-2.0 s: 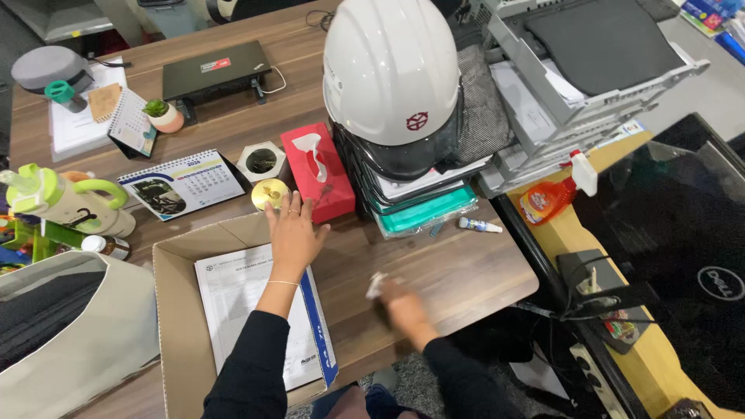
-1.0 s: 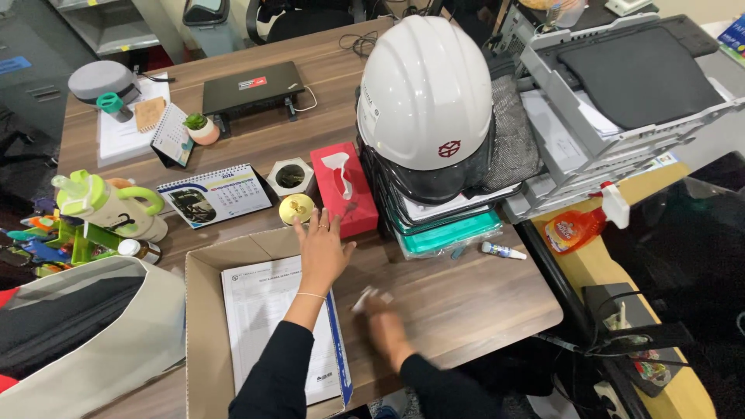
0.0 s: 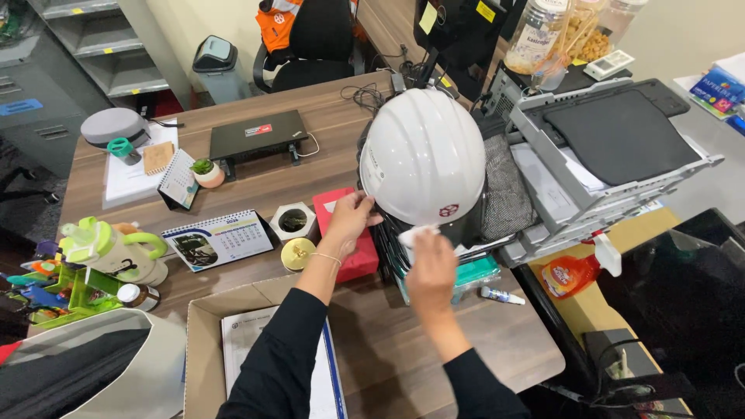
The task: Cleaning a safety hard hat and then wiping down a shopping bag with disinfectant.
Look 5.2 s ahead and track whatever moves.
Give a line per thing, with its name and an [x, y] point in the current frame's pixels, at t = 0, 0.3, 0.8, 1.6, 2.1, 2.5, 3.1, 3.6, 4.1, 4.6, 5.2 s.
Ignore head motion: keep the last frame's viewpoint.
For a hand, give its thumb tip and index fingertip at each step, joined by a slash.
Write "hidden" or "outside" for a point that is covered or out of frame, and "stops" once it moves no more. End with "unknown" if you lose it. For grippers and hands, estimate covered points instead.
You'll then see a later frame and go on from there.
white hard hat with visor: [423, 159] [423, 165] [414, 149] [422, 145] [436, 153] [423, 161] [438, 152] [455, 146] [466, 158] [468, 170] [474, 169]
crumpled white tissue: [414, 236] [389, 232] [497, 253] [497, 230] [506, 221] [514, 213] [477, 260] [414, 295] [425, 304] [430, 340] [432, 282]
left hand: [372, 197]/[379, 197] [370, 197]/[378, 200] [361, 184]/[369, 192] [365, 194]/[379, 201] [367, 196]/[380, 203] [370, 203]/[385, 200] [384, 197]/[422, 202] [420, 218]/[444, 225] [431, 224]/[463, 232] [421, 253]/[442, 255] [422, 242]/[435, 245]
right hand: [423, 253]/[421, 233] [391, 251]/[393, 231] [494, 263]/[499, 247] [513, 210]/[493, 192] [485, 238]/[470, 220] [519, 217]/[498, 200] [487, 276]/[480, 247] [422, 309]/[420, 287] [427, 318]/[432, 302] [434, 360]/[439, 338] [440, 298]/[432, 273]

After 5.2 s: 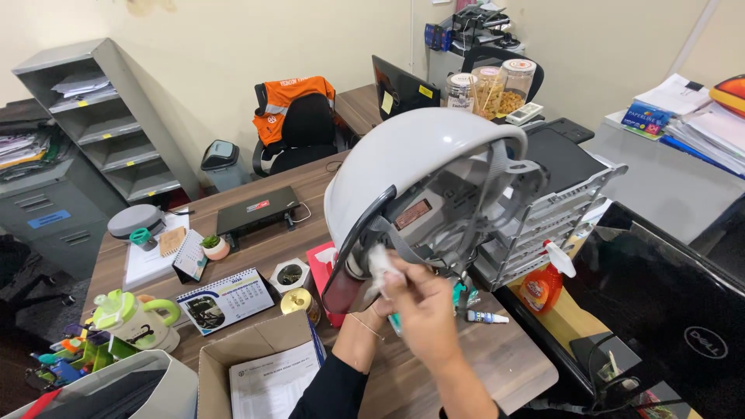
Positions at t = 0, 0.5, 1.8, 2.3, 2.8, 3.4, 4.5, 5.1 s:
white hard hat with visor: [419, 192] [404, 179] [390, 203] [396, 200] [397, 204] [399, 211] stops
crumpled white tissue: [382, 268] [366, 281] [357, 401] [389, 371] [382, 396] [403, 411] outside [451, 375]
left hand: [392, 260]/[403, 260] [375, 263]/[396, 256] [346, 237]/[345, 231] [353, 231]/[354, 224] [359, 237]/[343, 224] [355, 351]/[343, 324] [389, 402]/[387, 386] outside/[374, 413]
right hand: [389, 277]/[382, 262] [379, 289]/[369, 267] [368, 407]/[357, 392] [399, 376]/[391, 365] [398, 413]/[379, 394] outside/[400, 413] outside [449, 388]/[445, 376]

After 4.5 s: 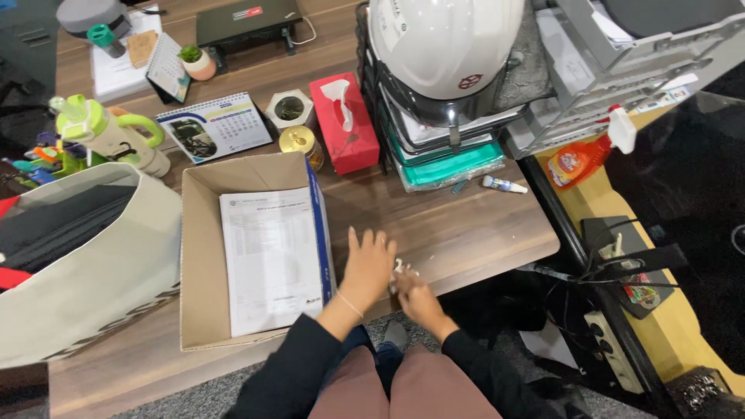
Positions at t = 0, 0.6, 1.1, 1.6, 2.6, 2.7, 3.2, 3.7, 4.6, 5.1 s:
crumpled white tissue: [400, 272] [452, 241] [432, 269] [505, 236] [428, 221] [439, 202] [351, 220] [396, 228] [483, 244] [514, 235]
left hand: [388, 258]/[387, 243] [392, 309]/[370, 263] [403, 281]/[387, 251] [416, 272]/[402, 243] [411, 256]/[397, 232] [411, 255]/[397, 232] [370, 259]/[362, 229] [374, 260]/[369, 236] [422, 276]/[418, 251] [439, 262]/[437, 236]
right hand: [402, 290]/[397, 274] [447, 252]/[446, 241] [431, 287]/[425, 279] [500, 245]/[499, 235] [433, 230]/[425, 224] [441, 208]/[435, 201] [355, 248]/[348, 231] [356, 321]/[350, 312] [488, 258]/[478, 245] [512, 248]/[507, 239]

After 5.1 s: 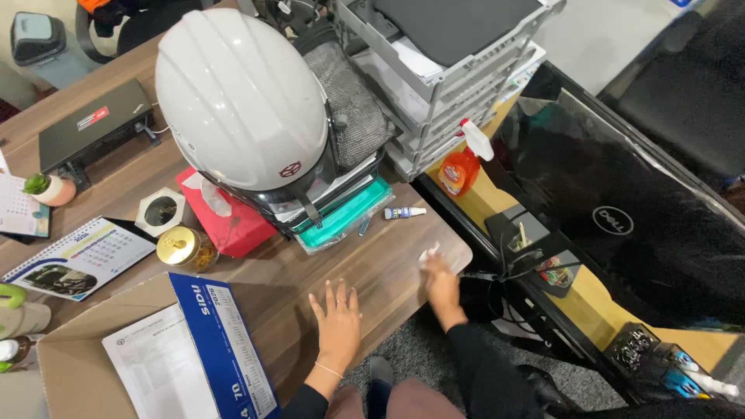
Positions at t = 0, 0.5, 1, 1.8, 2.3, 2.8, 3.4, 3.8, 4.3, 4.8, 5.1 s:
crumpled white tissue: [428, 255] [404, 288] [360, 351] [383, 407] outside outside outside outside outside outside hidden
left hand: [358, 316]/[349, 290] [355, 331]/[346, 302] [323, 369]/[313, 334] [293, 393]/[285, 360] outside outside outside outside outside outside outside
right hand: [430, 268]/[423, 262] [407, 297]/[402, 290] [356, 371]/[353, 353] [305, 395]/[306, 384] outside outside outside outside outside outside outside

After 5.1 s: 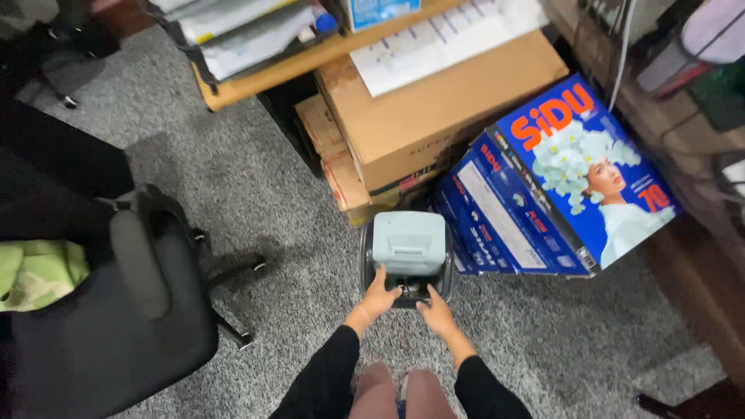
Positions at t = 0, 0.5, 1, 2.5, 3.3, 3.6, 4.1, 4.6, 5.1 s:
light blue trash bin swing lid: [409, 243] [400, 297] [400, 297] hidden hidden hidden hidden hidden hidden
left hand: [402, 291]/[381, 263] [327, 271]/[295, 242] outside outside outside outside unknown
right hand: [417, 304]/[430, 284] [375, 262]/[397, 235] outside/[30, 322] outside outside outside unknown

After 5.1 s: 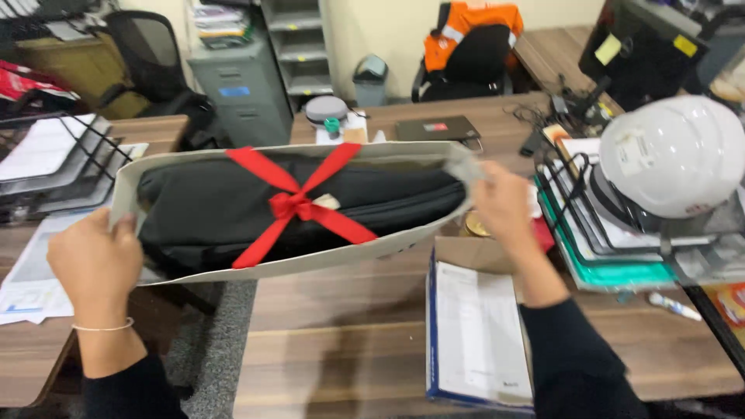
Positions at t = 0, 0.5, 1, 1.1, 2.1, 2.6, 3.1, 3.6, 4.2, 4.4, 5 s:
blue cardboard box with papers: [481, 326] [481, 326] [481, 326] [481, 326] [481, 326] [410, 320] [326, 299] [326, 283] stops
grey shopping bag with red handles: [297, 212] [646, 238] outside outside [727, 392] [686, 365] [596, 328] [603, 326] [594, 253] [597, 249] [586, 245]
flat white tissue sheet: [520, 200] [520, 200] [520, 200] [520, 200] [520, 200] [520, 200] [520, 200] [520, 200] [520, 200] [520, 200] [592, 221]
left hand: [127, 219]/[114, 232] [323, 144]/[315, 156] [648, 216]/[629, 218] [662, 244]/[647, 242] [555, 314]/[540, 273] [450, 288]/[437, 247] [366, 269]/[362, 232] [466, 301]/[464, 287] [417, 290]/[415, 286] [420, 290]/[417, 288] [420, 281]/[416, 280]
right hand: [481, 183]/[473, 167] outside outside outside outside outside outside [728, 359]/[715, 343] [629, 248]/[611, 252] [580, 209]/[552, 214] [647, 253]/[622, 246]

